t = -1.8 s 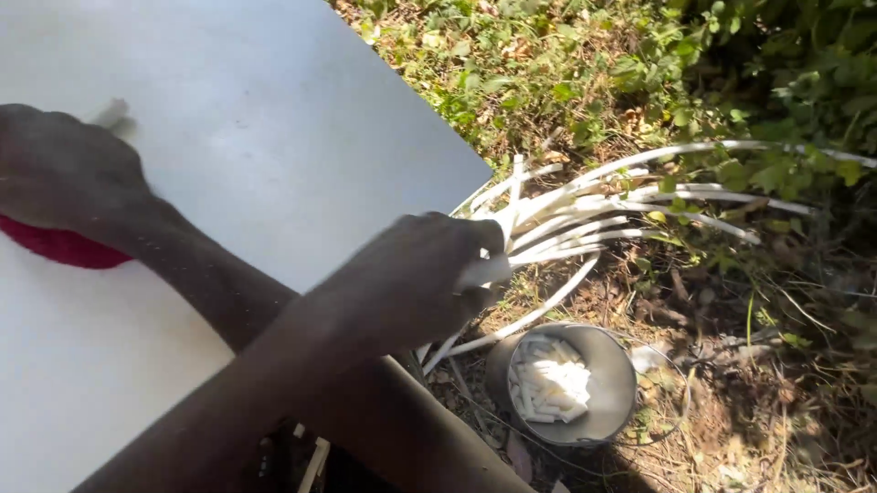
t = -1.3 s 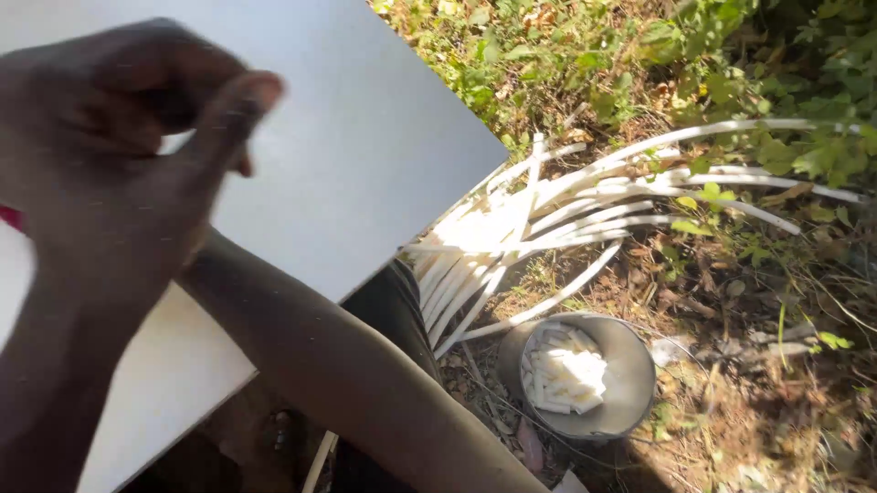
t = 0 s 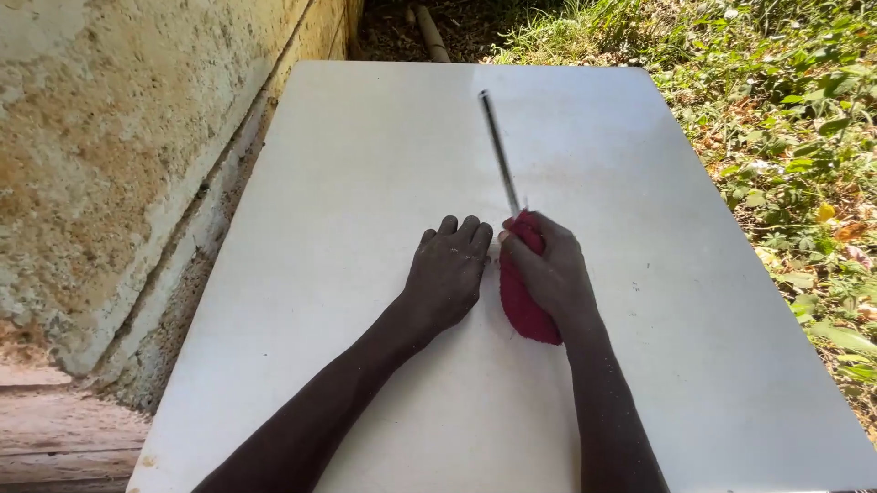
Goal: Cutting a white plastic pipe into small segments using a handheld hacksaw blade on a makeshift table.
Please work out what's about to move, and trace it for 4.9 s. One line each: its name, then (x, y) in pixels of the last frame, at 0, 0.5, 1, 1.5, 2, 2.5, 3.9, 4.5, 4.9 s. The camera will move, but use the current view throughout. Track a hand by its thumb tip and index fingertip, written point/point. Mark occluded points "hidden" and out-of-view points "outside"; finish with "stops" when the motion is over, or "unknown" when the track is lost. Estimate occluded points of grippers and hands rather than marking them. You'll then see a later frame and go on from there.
hacksaw blade with red cloth grip: (513, 203) (515, 272) (515, 275) (521, 276) (512, 263) (506, 262) (517, 286) (493, 251) (498, 262)
white plastic pipe with jagged end: (493, 251) (521, 248) (516, 241) (525, 247) (496, 256) (506, 253) (519, 253) (517, 257) (517, 260)
left hand: (482, 256)/(483, 246) (481, 260)/(483, 243) (479, 259)/(482, 245) (473, 261)/(489, 245) (448, 224)/(457, 206) (486, 270)/(482, 256) (490, 271)/(493, 258) (493, 273)/(495, 262) (486, 271)/(490, 261)
right hand: (508, 233)/(508, 240) (527, 300)/(528, 297) (529, 304)/(531, 300) (527, 295)/(533, 303) (523, 291)/(529, 283) (516, 292)/(525, 279) (523, 311)/(530, 311) (505, 286)/(518, 298) (511, 296)/(518, 303)

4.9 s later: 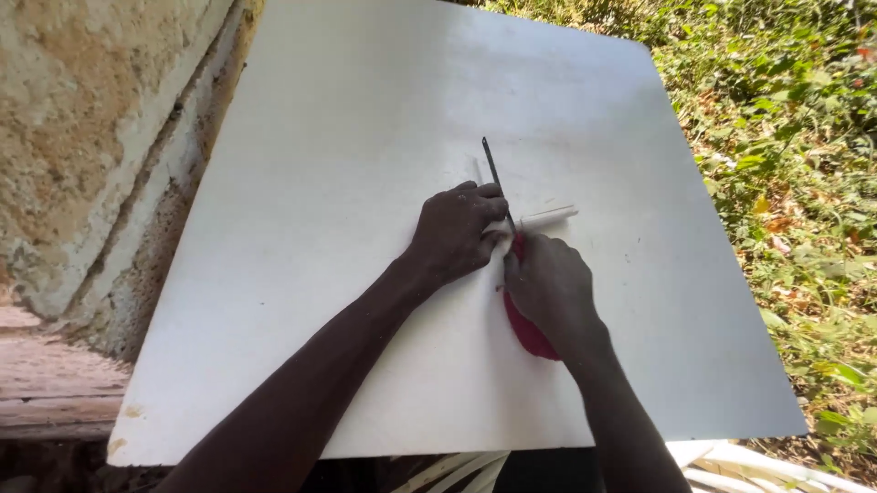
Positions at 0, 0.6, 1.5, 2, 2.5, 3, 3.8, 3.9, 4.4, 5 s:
hacksaw blade with red cloth grip: (510, 222) (524, 247) (533, 272) (541, 277) (548, 282) (556, 287) (524, 274) (519, 275) (516, 259) (501, 297)
white plastic pipe with jagged end: (526, 222) (526, 214) (533, 223) (550, 227) (550, 227) (550, 227) (510, 220) (511, 220) (514, 215) (506, 200)
left hand: (499, 230)/(503, 221) (496, 229)/(501, 218) (506, 231)/(512, 212) outside outside (460, 183)/(465, 179) (464, 163)/(480, 141) (452, 162)/(474, 154) (416, 161)/(448, 179) (419, 151)/(445, 170)
right hand: (521, 257)/(523, 264) (522, 266)/(532, 281) (536, 307)/(540, 308) (525, 309)/(512, 301) unknown

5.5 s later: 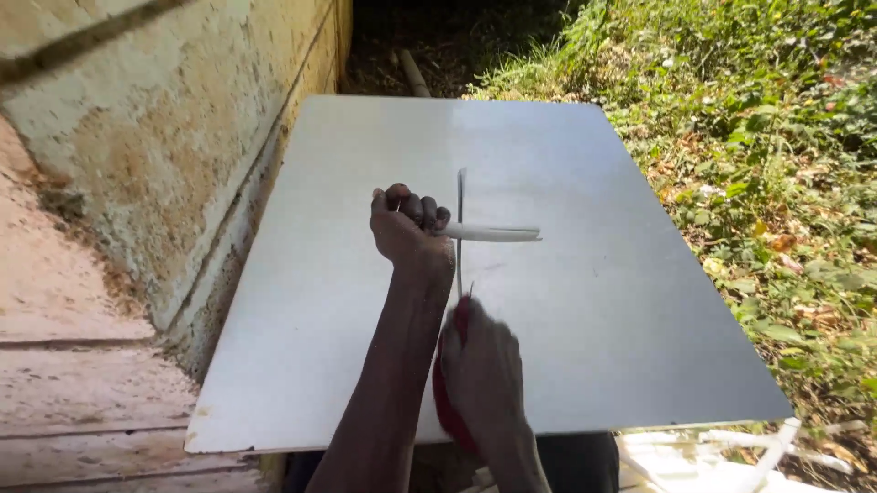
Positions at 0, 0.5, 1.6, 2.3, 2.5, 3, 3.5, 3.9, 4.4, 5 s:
hacksaw blade with red cloth grip: (459, 288) (463, 265) (474, 280) (465, 292) (459, 287) (472, 277) (475, 273) (472, 313) (477, 291) (477, 286)
white plastic pipe with jagged end: (474, 233) (474, 231) (479, 245) (470, 240) (468, 238) (482, 258) (480, 256) (476, 264) (486, 266) (491, 273)
left hand: (392, 197)/(409, 201) (379, 173)/(413, 195) (370, 209)/(410, 219) (377, 210)/(405, 227) (378, 206)/(407, 222) (391, 218)/(419, 236) (398, 217)/(424, 233) (388, 226)/(417, 237) (397, 221)/(428, 235) (404, 224)/(434, 239)
right hand: (463, 312)/(463, 329) (465, 287)/(462, 308) (471, 313)/(481, 325) (462, 322)/(468, 332) (462, 312)/(463, 324) (469, 308)/(470, 322) (471, 311)/(472, 326) (474, 336)/(478, 358) (475, 319)/(472, 340) (475, 315)/(474, 336)

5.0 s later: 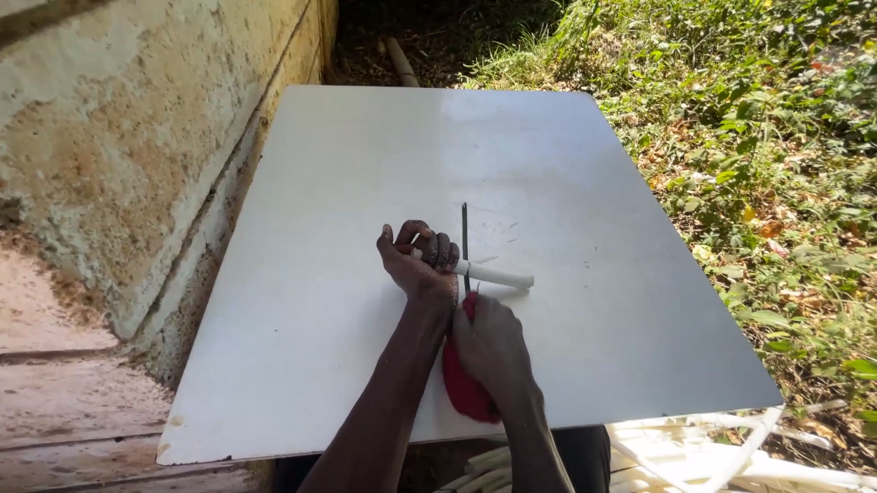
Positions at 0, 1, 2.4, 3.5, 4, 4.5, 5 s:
hacksaw blade with red cloth grip: (467, 289) (474, 309) (557, 313) (574, 333) (610, 267) (586, 261) (492, 280)
white plastic pipe with jagged end: (482, 274) hidden (446, 217) (516, 337) (440, 355) (401, 354) (357, 353)
short white pipe segment: hidden (429, 230) hidden hidden (425, 429) (384, 432) (347, 437)
left hand: (391, 227)/(422, 242) (375, 188)/(414, 209) (445, 247)/(429, 262) (505, 374)/(513, 387) (435, 383)/(453, 392) (393, 383)/(416, 386) (351, 380)/(377, 381)
right hand: (466, 318)/(466, 340) (475, 331)/(478, 352) (551, 335)/(538, 357) (565, 369)/(543, 369) (638, 293)/(633, 301) (605, 275)/(621, 287) (513, 293)/(527, 306)

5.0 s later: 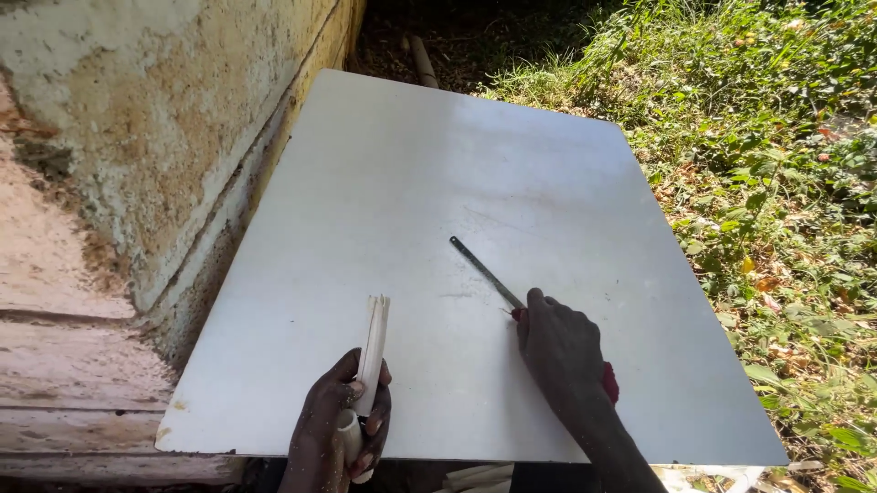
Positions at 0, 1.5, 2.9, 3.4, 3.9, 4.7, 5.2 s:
hacksaw blade with red cloth grip: (507, 294) (320, 342) (226, 397) (419, 347) (524, 360) (483, 366) (467, 360)
white plastic pipe with jagged end: (371, 353) (53, 405) outside outside (127, 436) (453, 409) (422, 408)
short white pipe segment: (352, 441) outside outside outside outside (438, 472) (416, 479)
left hand: (363, 381)/(388, 385) (52, 446)/(99, 425) outside outside outside/(157, 449) (481, 434)/(461, 421) (452, 428)/(458, 385)
right hand: (527, 311)/(539, 326) (345, 378)/(358, 377) (258, 416)/(269, 424) (445, 374)/(434, 381) (525, 398)/(516, 390) (487, 422)/(472, 391) (481, 418)/(464, 376)

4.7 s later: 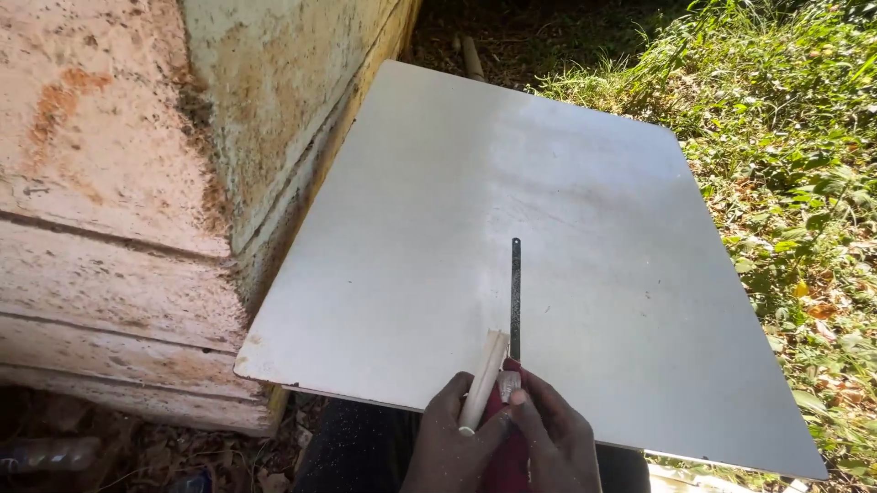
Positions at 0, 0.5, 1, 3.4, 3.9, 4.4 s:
hacksaw blade with red cloth grip: (515, 342) (501, 336) (461, 350) (669, 277) (612, 273) (580, 237)
white plastic pipe with jagged end: (484, 379) (459, 369) (354, 360) hidden hidden (250, 342)
left hand: (509, 403)/(490, 392) (486, 387)/(492, 354) (376, 382)/(399, 373) unknown
right hand: (516, 392)/(502, 366) (511, 387)/(496, 351) (467, 405)/(475, 338) (702, 341)/(687, 300) (647, 323)/(622, 295) (618, 289)/(599, 254)

